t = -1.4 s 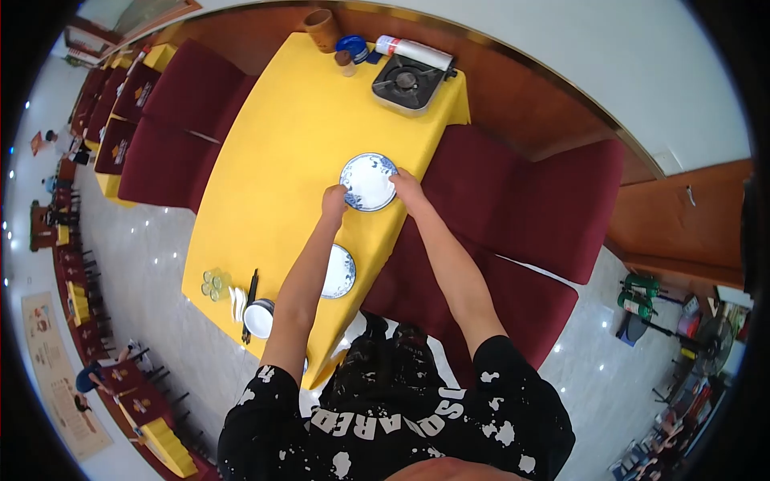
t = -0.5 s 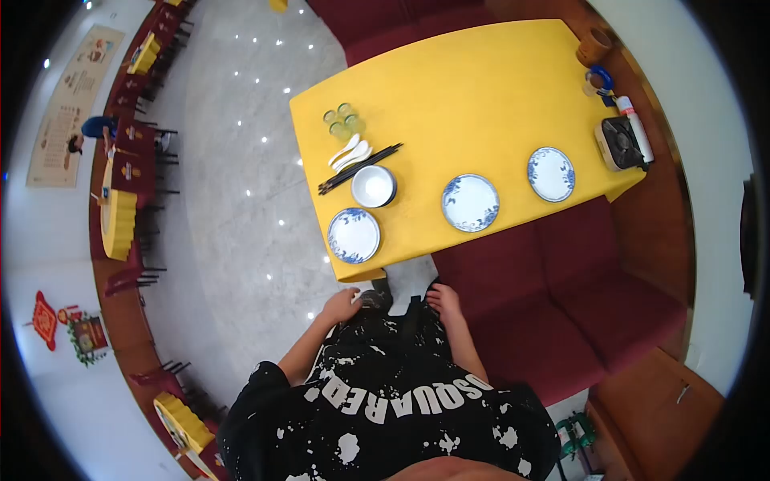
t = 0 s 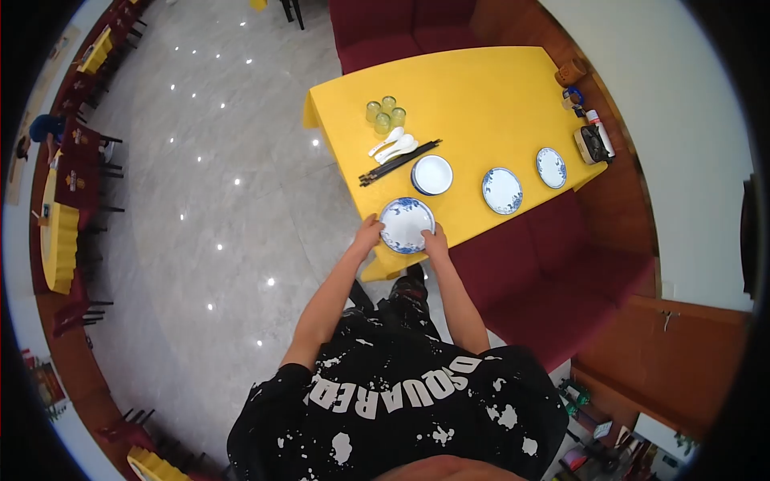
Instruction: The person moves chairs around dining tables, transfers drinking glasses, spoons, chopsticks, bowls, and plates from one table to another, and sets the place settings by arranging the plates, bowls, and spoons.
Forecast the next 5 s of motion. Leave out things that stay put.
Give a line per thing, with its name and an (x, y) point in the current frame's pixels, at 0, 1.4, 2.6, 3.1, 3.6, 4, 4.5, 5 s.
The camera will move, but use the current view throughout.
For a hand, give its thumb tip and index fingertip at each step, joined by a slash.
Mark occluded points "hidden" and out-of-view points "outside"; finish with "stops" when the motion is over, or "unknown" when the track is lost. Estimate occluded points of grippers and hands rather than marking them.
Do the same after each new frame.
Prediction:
blue-and-white plate: (407, 225) (347, 54) (446, 63) (482, 64) (503, 70) stops
blue-and-white plate: (407, 227) (346, 60) (442, 71) stops
left hand: (379, 225)/(375, 216) (343, 44)/(352, 49) (456, 48)/(458, 57) (487, 49)/(489, 56) (494, 52)/(499, 55) (492, 52)/(500, 55) (491, 54)/(501, 55) (450, 43)/(462, 44)
right hand: (423, 233)/(427, 224) (347, 56)/(356, 64) (437, 68)/(439, 78) (482, 69)/(481, 77) (500, 70)/(509, 87) (500, 69)/(511, 84) (447, 73)/(455, 90) (417, 52)/(424, 63)

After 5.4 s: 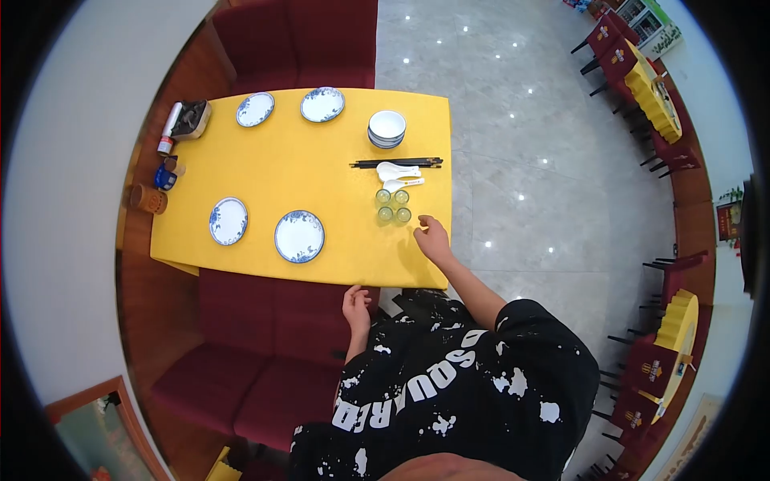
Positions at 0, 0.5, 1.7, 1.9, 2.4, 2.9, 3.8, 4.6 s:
small white bowl: (387, 125) (387, 125) (342, 92) (324, 99) stops
small white bowl: hidden hidden (386, 113) (383, 118) (327, 188) (293, 230) (298, 234) (298, 234)
small white bowl: hidden hidden hidden hidden (384, 125) (382, 129) (257, 104) (251, 106)
small white bowl: hidden hidden hidden hidden hidden hidden (378, 131) (228, 221)
left hand: (357, 293)/(356, 286) (393, 271)/(389, 266) (406, 113)/(368, 99) (402, 117)/(369, 103) (342, 173)/(307, 184) (306, 210)/(276, 231) (391, 122)/(356, 126) (242, 206)/(214, 225)
right hand: (418, 230)/(422, 216) (407, 158)/(417, 138) (349, 97)/(339, 68) (330, 105)/(317, 76) (354, 109)/(342, 89) (395, 141)/(371, 111) (264, 110)/(249, 92) (429, 96)/(420, 93)

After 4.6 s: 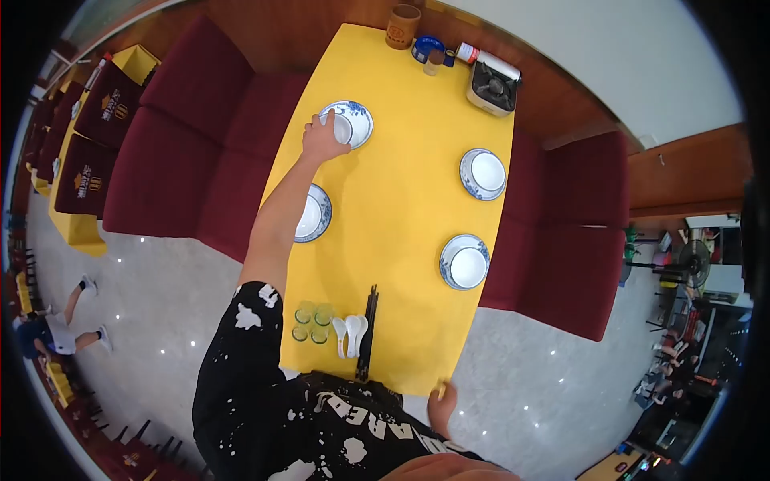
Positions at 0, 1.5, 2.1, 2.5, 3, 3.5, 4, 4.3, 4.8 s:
white ceramic spoon: hidden hidden (367, 326) (459, 313) (473, 272) stops
white ceramic spoon: hidden hidden (363, 330) (466, 320) (480, 273) (496, 265) (501, 179) (496, 174) (493, 179)
white ceramic spoon: (340, 333) (340, 333) (340, 333) (342, 335) (340, 333) (340, 333) (340, 356) (328, 308) (341, 115)
left hand: (346, 150)/(331, 111) (296, 358)/(292, 344) (341, 364)/(333, 353) (356, 357)/(347, 356) (350, 354)/(342, 354) (347, 354)/(338, 353) (331, 369)/(329, 370) (307, 319)/(303, 315) (324, 116)/(323, 113)
right hand: (437, 391)/(444, 382) (344, 348)/(360, 348) (361, 346)/(367, 343) (460, 335)/(456, 334) (486, 285)/(487, 279) (500, 279)/(500, 275) (512, 192)/(511, 188) (510, 181)/(512, 174) (422, 320)/(420, 316)

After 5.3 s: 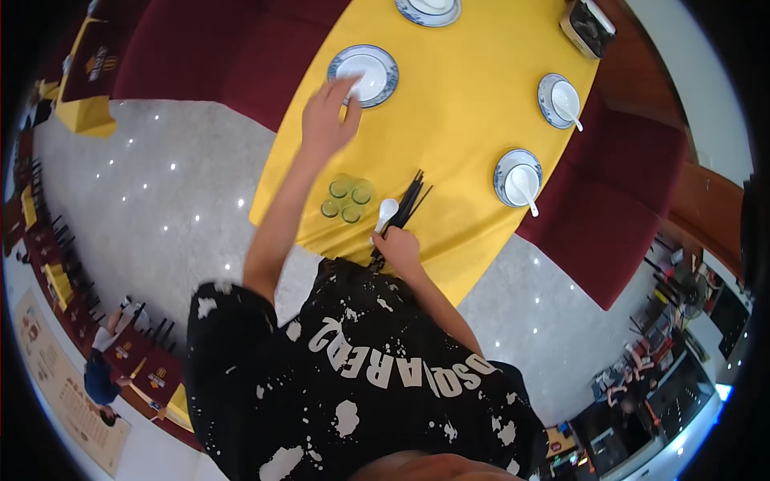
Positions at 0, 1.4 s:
white ceramic spoon: (385, 214) (358, 72)
left hand: (355, 99)/(356, 79) (332, 70)/(335, 72)
right hand: (373, 235)/(386, 240) (380, 173)/(378, 171)

